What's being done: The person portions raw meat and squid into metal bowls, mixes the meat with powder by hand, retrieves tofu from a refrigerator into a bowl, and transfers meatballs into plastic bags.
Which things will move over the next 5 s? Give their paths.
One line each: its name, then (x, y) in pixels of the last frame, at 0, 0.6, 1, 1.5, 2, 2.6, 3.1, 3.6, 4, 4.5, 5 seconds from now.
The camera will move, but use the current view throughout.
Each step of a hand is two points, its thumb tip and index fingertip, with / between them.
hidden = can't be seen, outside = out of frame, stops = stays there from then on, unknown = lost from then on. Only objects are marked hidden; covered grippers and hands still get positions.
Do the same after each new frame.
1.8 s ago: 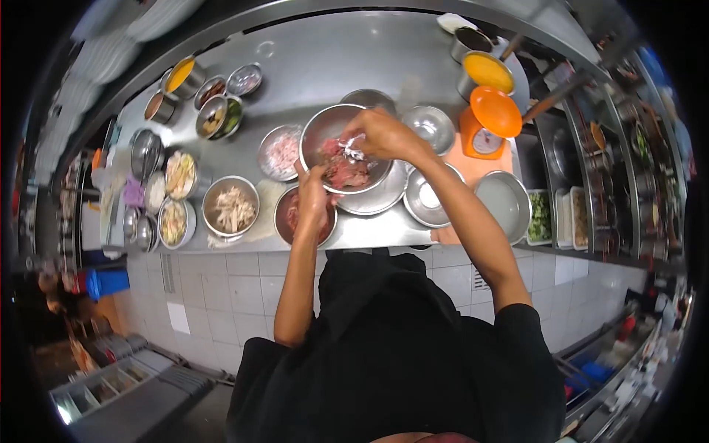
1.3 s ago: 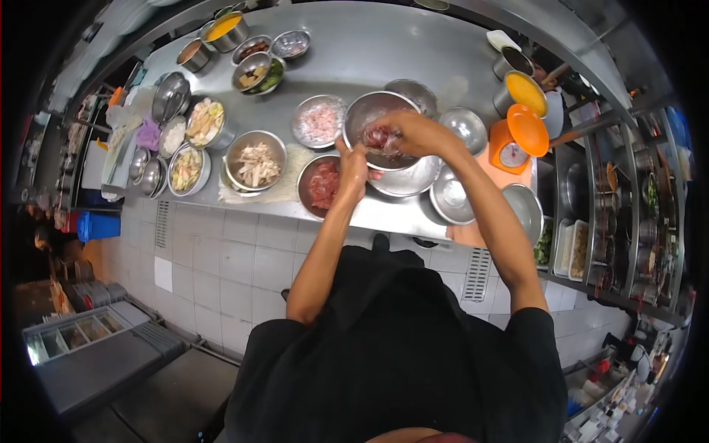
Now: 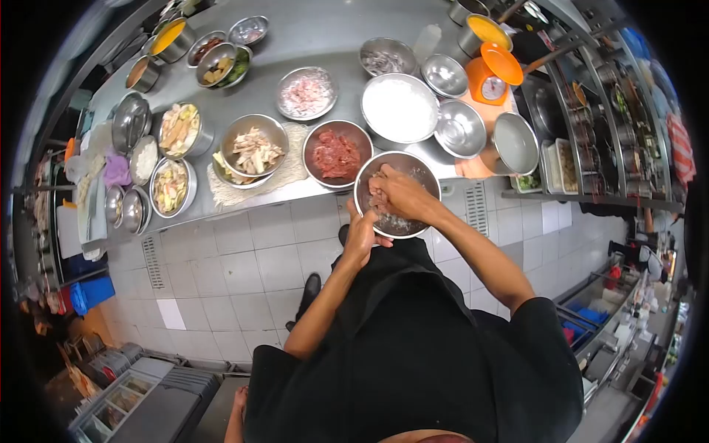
steel bowl with small portion of meat: (397, 195) (423, 184) (420, 165) (412, 167) (359, 147) (345, 147) stops
steel bowl with large portion of red meat: (337, 154) (337, 154) (337, 154) (336, 155) (337, 192) (476, 139) (511, 121) (508, 113) (496, 81) (515, 61) (509, 59)
left hand: (374, 208)/(371, 197) (391, 158)/(370, 153) (357, 131)/(352, 131) (331, 168)/(328, 165) (312, 217)/(312, 212) unknown
right hand: (391, 206)/(370, 183) (445, 198)/(449, 190) (439, 182)/(445, 181) (425, 188)/(429, 182) (375, 169)/(383, 164) (492, 147)/(478, 149) (511, 132)/(511, 127) (500, 129)/(500, 125) (521, 100)/(522, 99) (524, 76)/(521, 75) (518, 75)/(515, 75)

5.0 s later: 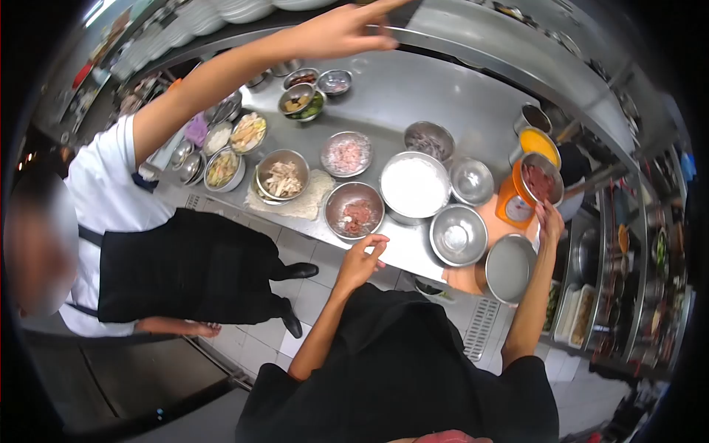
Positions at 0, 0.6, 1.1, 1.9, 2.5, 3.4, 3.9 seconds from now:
steel bowl with large portion of red meat: (541, 179) (544, 184) (544, 184) (544, 180) (402, 191) (388, 191) (408, 191)
left hand: (384, 241)/(386, 239) (400, 239)/(401, 237) (476, 211)/(473, 207) (525, 171)/(521, 159) (367, 207)/(365, 187) (370, 210)/(360, 187) (392, 209)/(378, 183)
right hand: (546, 199)/(545, 199) (550, 251)/(546, 251) (522, 257)/(521, 254) (425, 216)/(425, 204) (408, 200)/(406, 194) (391, 169)/(386, 163) (405, 187)/(394, 173)

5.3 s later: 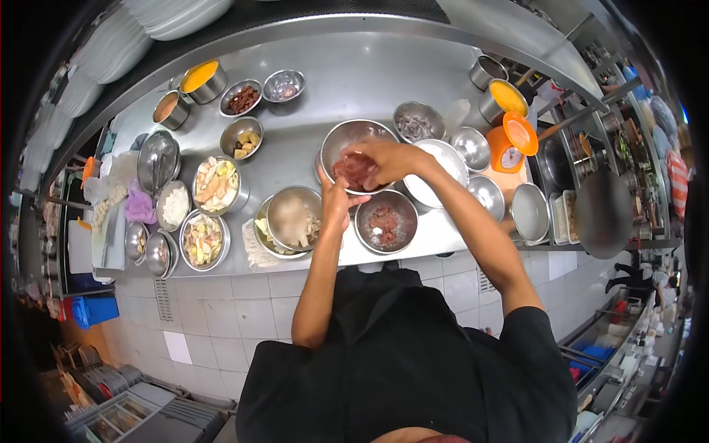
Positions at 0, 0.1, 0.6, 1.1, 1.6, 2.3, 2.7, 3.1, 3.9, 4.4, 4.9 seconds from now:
steel bowl with large portion of red meat: (360, 157) (365, 159) (380, 219) (388, 222) (392, 223) (392, 223) (392, 223) (392, 223) hidden hidden hidden
small steel bowl for tofu: (470, 148) (470, 148) (470, 148) (470, 148) (470, 148) (470, 148) (470, 148) (477, 142) (201, 303) (247, 436) outside
lower refrigerator door: outside outside outside outside outside outside outside outside outside outside (186, 431)
left hand: (345, 174)/(327, 155) (348, 179)/(336, 156) (363, 231)/(355, 208) (371, 233)/(352, 220) (351, 280)/(350, 278) (566, 54)/(548, 38) (406, 225)/(396, 216) (256, 383)/(249, 387) outside outside outside
right hand: (371, 179)/(348, 151) (366, 182)/(343, 151) (382, 234)/(363, 219) (497, 175)/(500, 165) (508, 193)/(507, 199) (511, 189)/(508, 196) (510, 163)/(508, 166) (445, 140)/(451, 140) (212, 288)/(211, 274) (235, 424)/(231, 424) outside

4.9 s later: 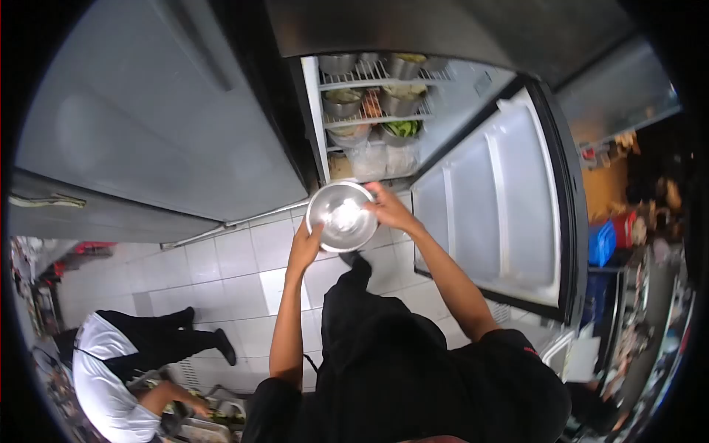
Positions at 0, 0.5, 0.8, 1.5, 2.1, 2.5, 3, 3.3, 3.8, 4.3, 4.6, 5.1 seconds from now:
small steel bowl for tofu: (342, 216) (326, 230) (342, 218) (355, 140) (347, 136) (352, 161) (374, 252) (366, 292) (372, 274) stops
handful of white tofu cubes: hidden hidden hidden (351, 97) (347, 139) (354, 165) (376, 254) (367, 292) (373, 275) (371, 280) stops
steel container of red onion: hidden hidden (362, 41) (362, 41) (362, 41) (362, 41) (362, 41) (362, 41) (363, 41) (368, 40) (364, 39) (332, 52)
left hand: (322, 221)/(318, 211) (316, 248)/(310, 243) (336, 237)/(328, 233) (347, 154)/(337, 151) (338, 149)/(331, 145) (347, 179)/(340, 175) (373, 270)/(364, 267) (373, 305)/(364, 305) (377, 290)/(368, 289) (375, 295)/(365, 294) stops
right hand: (363, 201)/(363, 190) (349, 96)/(345, 86) (342, 100)/(335, 91) (336, 96)/(330, 83) (346, 122)/(340, 122) (364, 120)/(361, 119) (402, 16)/(395, 7) outside (377, 47)/(375, 41) (363, 36)/(365, 26) (372, 28)/(371, 19) (352, 38)/(353, 27)

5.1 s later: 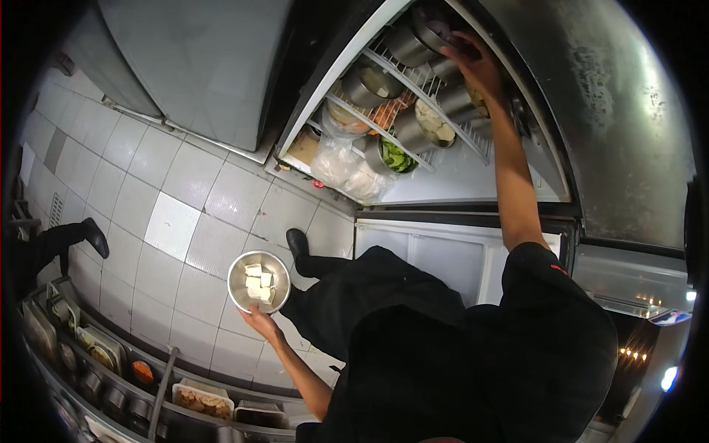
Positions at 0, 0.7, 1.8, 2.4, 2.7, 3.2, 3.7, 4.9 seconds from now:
small steel bowl for tofu: (259, 284) (255, 294) (258, 302) (255, 304) (251, 307) (247, 299) (247, 315) outside
handful of white tofu cubes: (259, 284) (256, 294) (260, 303) (257, 303) (254, 306) (249, 299) (247, 316) outside
orange carrot slices: hidden hidden hidden hidden hidden (483, 70) (409, 144) hidden
left hand: (253, 302)/(243, 292) (251, 315)/(238, 305) (256, 323)/(245, 313) (255, 324)/(244, 315) (252, 327)/(241, 318) (248, 320)/(239, 311) (240, 337)/(232, 333) outside
right hand: (453, 41)/(460, 36) (446, 21)/(450, 13) (480, 36)/(480, 25) (474, 34)/(472, 21) (472, 31)/(469, 19) (517, 57)/(494, 40) (415, 133)/(392, 124) unknown

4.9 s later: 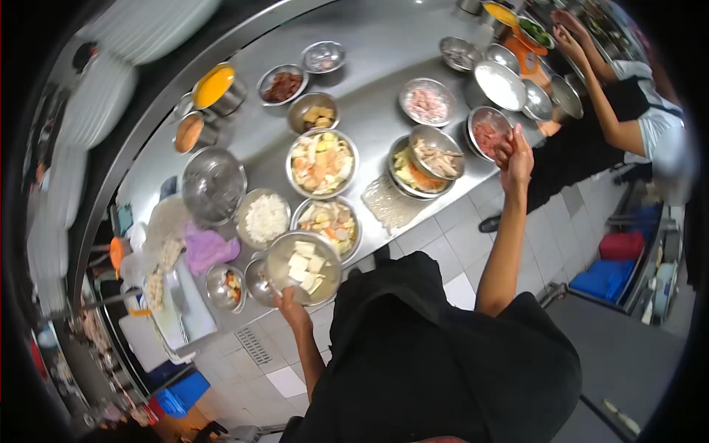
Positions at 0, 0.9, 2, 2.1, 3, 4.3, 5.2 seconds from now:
small steel bowl for tofu: (302, 267) (314, 246) (312, 235) (308, 241) (308, 282) (291, 360) (327, 332)
handful of white tofu cubes: (306, 266) (315, 246) (316, 235) (311, 240) (308, 281) (290, 362) (328, 332)
orange carrot slices: (508, 137) (423, 101) (493, 58) (362, 79) stops
left hand: (290, 284)/(285, 272) (297, 263)/(293, 251) (295, 250)/(289, 238) (293, 256)/(286, 243) (285, 295)/(283, 279) (366, 426)/(367, 425) (320, 343)/(313, 330)
right hand: (520, 123)/(511, 137) (407, 96)/(406, 94) (498, 51)/(493, 42) (493, 45)/(491, 34) (394, 279)/(395, 275) (313, 363)/(308, 355) (353, 339)/(357, 331)

